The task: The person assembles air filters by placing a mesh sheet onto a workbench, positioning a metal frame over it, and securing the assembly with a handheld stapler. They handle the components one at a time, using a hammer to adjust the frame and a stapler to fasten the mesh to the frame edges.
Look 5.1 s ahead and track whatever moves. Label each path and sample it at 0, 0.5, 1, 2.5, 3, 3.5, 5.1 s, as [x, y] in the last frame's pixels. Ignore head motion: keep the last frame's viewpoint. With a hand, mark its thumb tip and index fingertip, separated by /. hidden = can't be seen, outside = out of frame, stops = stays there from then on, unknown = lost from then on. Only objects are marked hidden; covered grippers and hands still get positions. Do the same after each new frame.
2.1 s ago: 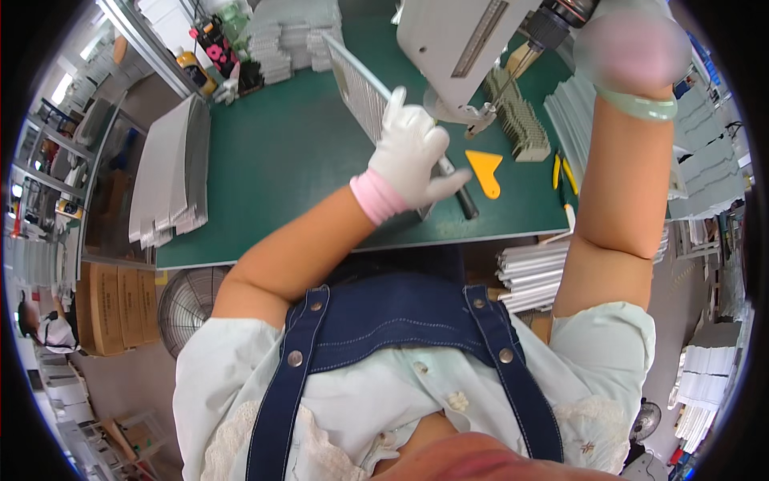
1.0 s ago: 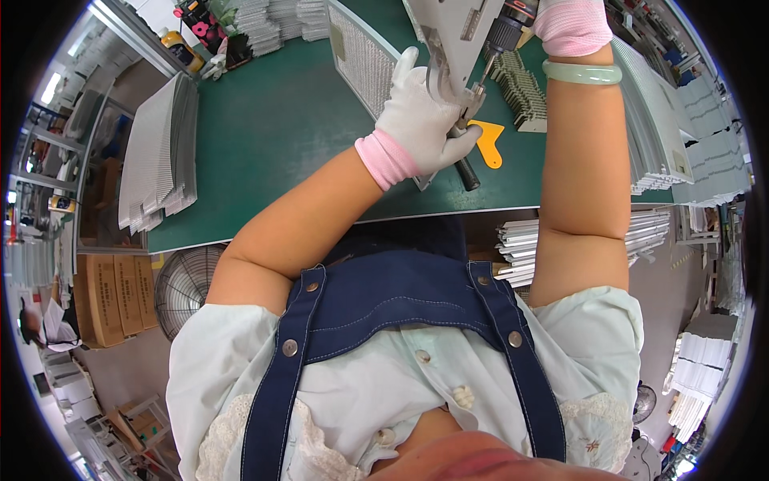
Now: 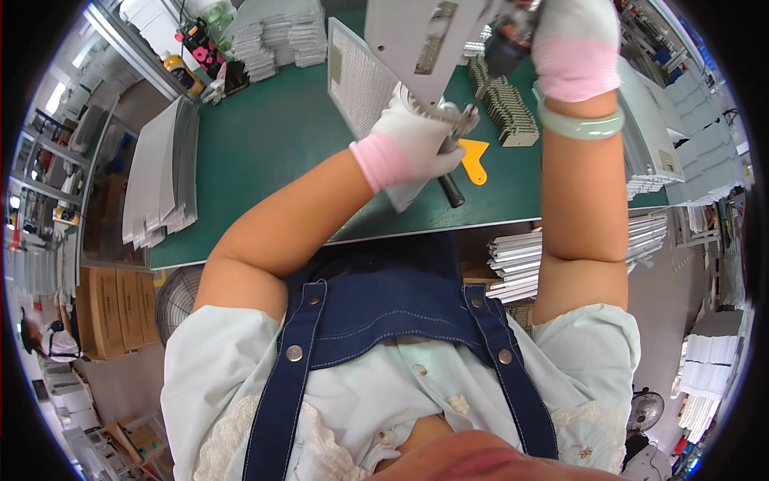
metal-framed mesh filter: [368, 99] [359, 192] [433, 246] [451, 225] [450, 225] [449, 229] [263, 149]
power driver with gray feeder: [435, 38] [484, 61] [527, 92] hidden [460, 118] [437, 107] outside
black-handled mallet: [447, 183] [447, 183] [447, 183] [447, 183] hidden hidden [415, 109]
left hand: [454, 157]/[446, 134] [332, 136]/[310, 125] [376, 240]/[370, 222] [421, 209]/[412, 192] [428, 201]/[423, 176] [434, 201]/[451, 168] [222, 207]/[219, 196]
right hand: outside outside [578, 24]/[597, 35] unknown

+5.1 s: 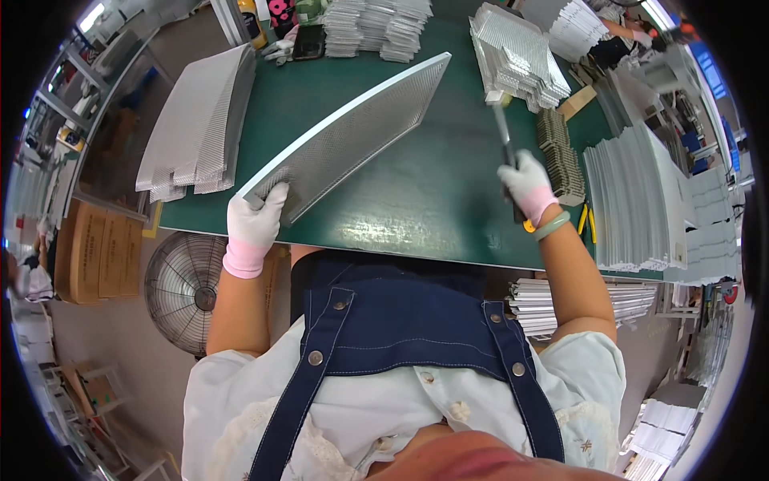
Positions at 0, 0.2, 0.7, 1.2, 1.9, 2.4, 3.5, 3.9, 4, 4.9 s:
metal-framed mesh filter: [348, 138] [356, 138] [359, 150] [385, 177] [385, 177] [402, 166] [462, 159] [705, 216] [696, 201] [705, 213]
black-handled mallet: [508, 150] [501, 74] [522, 119] [474, 129] [480, 133] [502, 232] [501, 213] [501, 207] stops
left hand: [284, 188]/[280, 174] [289, 191]/[285, 185] [341, 214]/[341, 184] [366, 256]/[370, 225] [344, 249]/[337, 211] [383, 218]/[379, 182] [450, 232]/[452, 229] [451, 265]/[450, 241] [450, 264]/[451, 242] [408, 249]/[410, 222]
right hand: [500, 169]/[506, 166] [521, 109]/[529, 93] [521, 152]/[531, 149] [482, 153]/[490, 150] [482, 147]/[486, 131] [518, 262]/[512, 232] [517, 219]/[515, 198] [689, 276]/[696, 270] [686, 263]/[694, 259] [670, 244]/[688, 258]

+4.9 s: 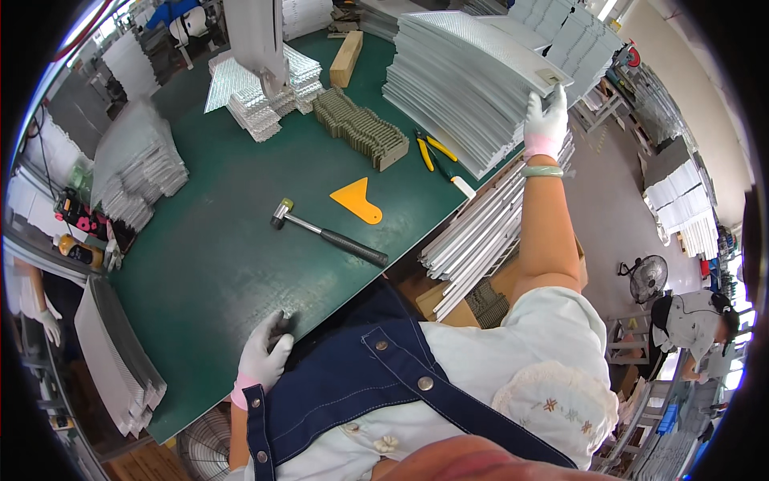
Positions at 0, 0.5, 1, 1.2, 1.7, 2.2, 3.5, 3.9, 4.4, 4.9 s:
metal-framed mesh filter: [490, 46] [492, 46] [474, 50] stops
black-handled mallet: [327, 236] [327, 236] [327, 236] [327, 236] [321, 229] [342, 203] stops
fine notched mesh sheet: [106, 358] [106, 358] [106, 358] [106, 358] [115, 354] [111, 300] [242, 262] [244, 261] [211, 238] [243, 246]
coarse notched mesh sheet: hidden hidden hidden hidden [114, 165] [114, 165] [110, 144] [99, 139] [104, 161] [104, 161]
left hand: [289, 339]/[278, 313] [285, 352]/[273, 325] [279, 365]/[266, 336] [152, 372]/[133, 359] [139, 408]/[120, 405] [128, 402]/[118, 390] [92, 174]/[89, 188] [89, 150]/[86, 164] [93, 188]/[93, 195] [100, 185]/[98, 188]
right hand: [527, 94]/[558, 87] [526, 95]/[543, 95] [527, 98]/[547, 94] [485, 139]/[498, 119] [345, 237]/[336, 219] [360, 211]/[352, 192] [295, 305]/[276, 275] [297, 305]/[279, 274] [213, 205]/[213, 187] [258, 287]/[248, 258]

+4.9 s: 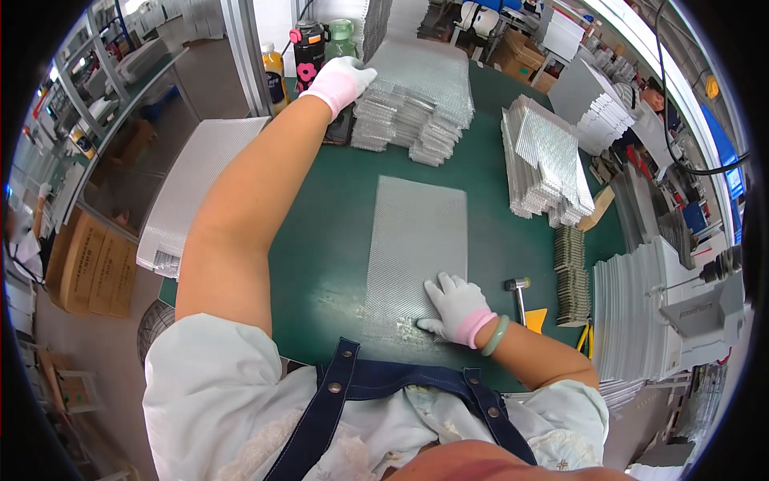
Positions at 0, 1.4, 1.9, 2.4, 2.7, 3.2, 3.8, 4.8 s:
coarse notched mesh sheet: [418, 72] [418, 62] [420, 69] [429, 60] [432, 47] [476, 28] [455, 263] [420, 287]
left hand: [371, 71]/[359, 67] [373, 42]/[371, 53] [363, 69]/[368, 69] [389, 68]/[370, 54] [412, 54]/[409, 23] [379, 32]/[389, 47] [396, 248]/[379, 231] [373, 285]/[351, 280]
right hand: [423, 318]/[432, 286] [456, 109]/[466, 98] [470, 90]/[479, 94] [469, 98]/[479, 87] [474, 94]/[495, 84] [526, 66]/[524, 58] [497, 292]/[499, 291] [445, 322]/[458, 325]

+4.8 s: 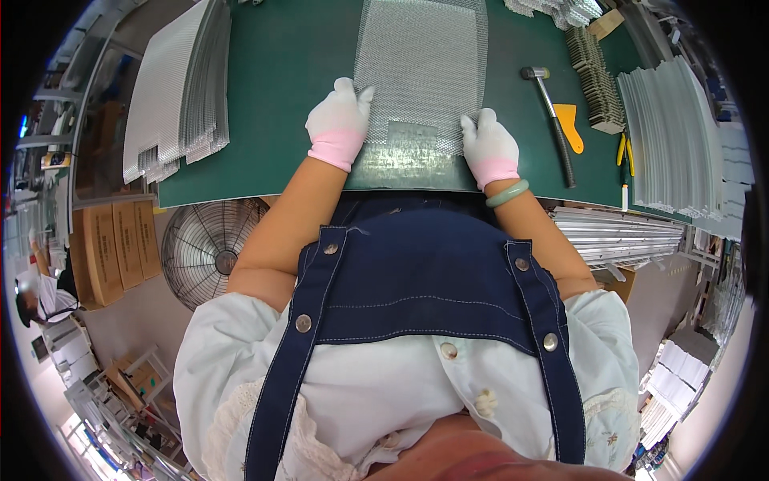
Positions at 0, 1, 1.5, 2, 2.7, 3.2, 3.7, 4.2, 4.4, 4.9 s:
shiny notched mesh sheet: outside outside outside outside outside outside hidden [442, 71] [432, 84] [431, 85]
left hand: [371, 91]/[346, 96] [387, 106]/[361, 110] [388, 108]/[387, 80] [396, 116]/[385, 83] [394, 131]/[384, 86] [398, 133]/[381, 93] [398, 112]/[380, 85] [394, 97]/[352, 69] [394, 104]/[359, 80] [391, 106]/[356, 87]
right hand: [463, 118]/[479, 123] [476, 121]/[495, 124] [472, 78]/[481, 62] [431, 52]/[448, 25] outside outside outside [490, 120]/[499, 133] [478, 125]/[496, 136] [487, 124]/[494, 141]

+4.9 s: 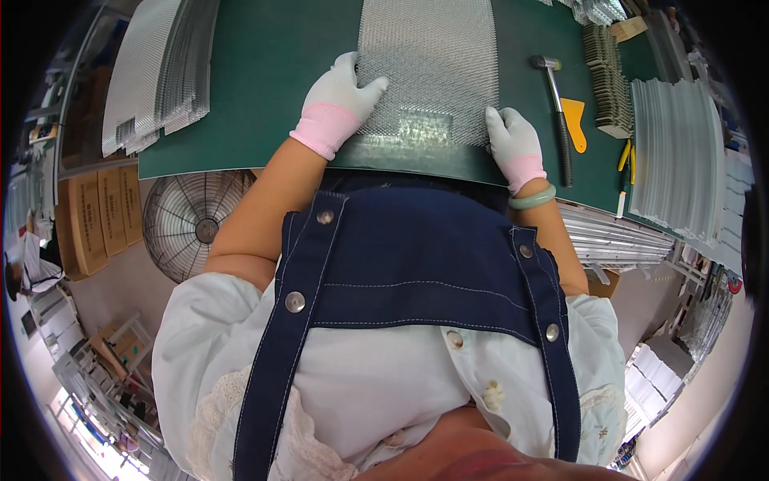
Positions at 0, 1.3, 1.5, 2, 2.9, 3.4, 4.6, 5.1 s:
shiny notched mesh sheet: [429, 63] [425, 62] [425, 66] [425, 67] [425, 66] [432, 61] [433, 93] [429, 115]
gray-green plastic latch: hidden hidden hidden hidden hidden hidden [616, 136] [432, 176]
left hand: [384, 80]/[349, 56] [383, 89]/[348, 84] [380, 90]/[347, 85] [387, 111]/[377, 92] [394, 124]/[413, 104] [404, 162]/[389, 141] [383, 150]/[394, 152] [388, 160]/[400, 158]
right hand: [487, 108]/[493, 127] [481, 110]/[494, 123] [481, 112]/[493, 124] [474, 123]/[475, 105] [458, 132]/[443, 113] [438, 159]/[451, 137] [620, 129]/[627, 121] [448, 188]/[440, 178]

